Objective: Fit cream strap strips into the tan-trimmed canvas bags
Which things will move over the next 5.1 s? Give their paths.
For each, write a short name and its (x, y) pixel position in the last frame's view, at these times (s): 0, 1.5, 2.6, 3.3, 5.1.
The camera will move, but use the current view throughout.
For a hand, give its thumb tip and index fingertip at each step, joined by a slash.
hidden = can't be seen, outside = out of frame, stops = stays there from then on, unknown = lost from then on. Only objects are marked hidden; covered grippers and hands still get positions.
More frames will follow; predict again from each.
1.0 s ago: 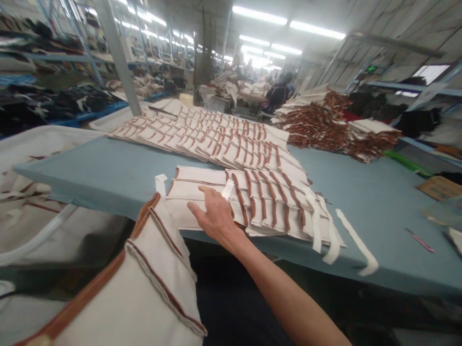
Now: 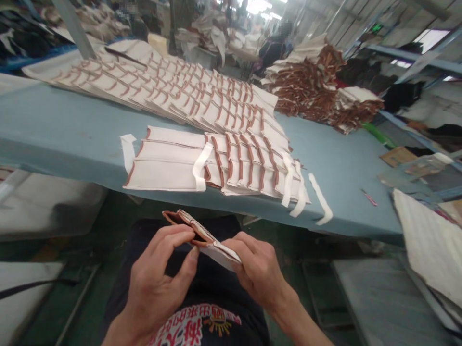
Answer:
tan-trimmed canvas bag: (206, 242) (170, 252) (165, 336) (160, 331) (137, 273)
left hand: (189, 244)/(194, 240) (180, 252)/(181, 271) (130, 301)/(156, 289) (146, 294)/(144, 328) (160, 279)/(155, 304)
right hand: (227, 257)/(219, 252) (184, 253)/(189, 263) (144, 308)/(133, 302) (157, 275)/(169, 288) (163, 294)/(171, 296)

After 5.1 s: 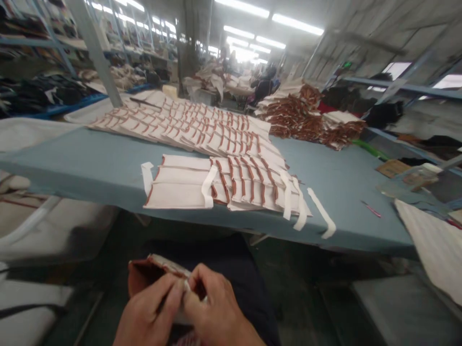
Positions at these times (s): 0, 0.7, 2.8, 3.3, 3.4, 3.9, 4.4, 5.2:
tan-trimmed canvas bag: (162, 277) (168, 333) hidden (211, 270) (219, 277) (179, 241) (191, 238) (198, 271)
cream strap strip: (147, 179) (147, 179) (152, 202) (207, 226) (214, 235) (221, 254) (218, 268) (218, 272)
left hand: (183, 281)/(178, 306) (180, 327)/outside unknown
right hand: (183, 300)/(191, 301) (186, 336)/(192, 337) (136, 179)/(155, 185) (198, 210)/(205, 217) (206, 214)/(211, 221) (229, 249)/(230, 254) (223, 248)/(221, 242) (203, 245)/(207, 248)

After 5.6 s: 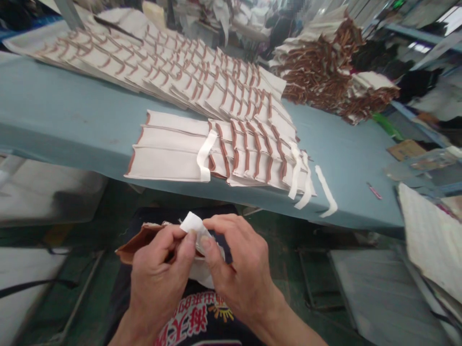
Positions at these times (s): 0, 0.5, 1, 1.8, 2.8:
tan-trimmed canvas bag: (177, 258) (193, 263) (166, 272) (180, 260) (173, 260)
cream strap strip: (198, 235) (199, 226) (194, 260) (204, 254) (195, 246)
left hand: (189, 233)/(190, 250) (189, 238)/(199, 231) (164, 279)/(168, 293) (179, 238)/(186, 259) unknown
right hand: (209, 233)/(201, 231) (194, 227)/(193, 233) (193, 232)/(194, 248) (196, 242)/(205, 253) (185, 236)/(191, 243)

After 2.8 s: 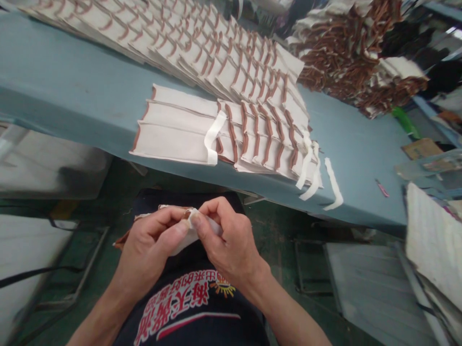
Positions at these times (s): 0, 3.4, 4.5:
tan-trimmed canvas bag: (180, 235) (220, 270) (220, 283)
cream strap strip: (202, 224) (202, 279) (189, 282)
right hand: (193, 213)/(198, 221) (220, 244)/(218, 250) (209, 232)/(224, 244)

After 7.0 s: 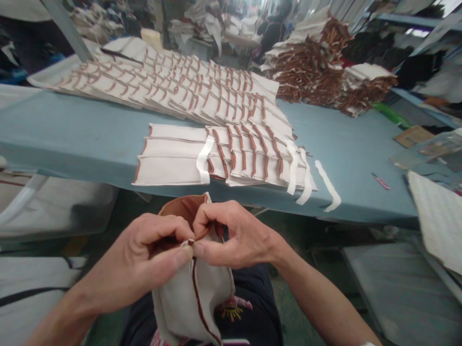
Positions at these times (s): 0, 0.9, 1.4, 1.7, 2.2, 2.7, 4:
tan-trimmed canvas bag: (193, 281) (172, 293) (177, 278) (183, 276) (187, 271) (190, 269) (178, 269)
right hand: (187, 255)/(204, 243) (187, 231)/(188, 242) (188, 232)/(186, 231) (189, 236)/(189, 238) (187, 239)/(189, 241) (191, 244)/(193, 247) (198, 248)/(219, 233)

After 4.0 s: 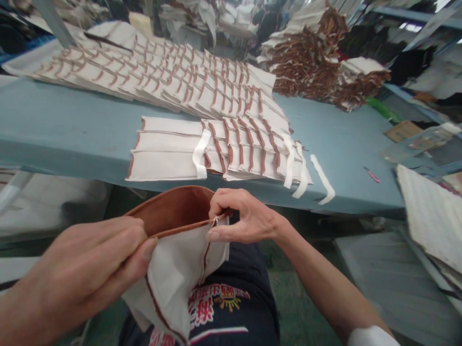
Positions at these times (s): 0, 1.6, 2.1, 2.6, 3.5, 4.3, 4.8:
tan-trimmed canvas bag: (177, 264) (210, 261) (215, 273) (208, 272) (191, 253) (191, 258) (213, 259)
right hand: (197, 243)/(218, 227) (207, 231)/(211, 235) (197, 252)/(205, 244) (208, 240)/(204, 248) (197, 239)/(199, 245) (206, 265)/(227, 251) (205, 255)/(223, 237)

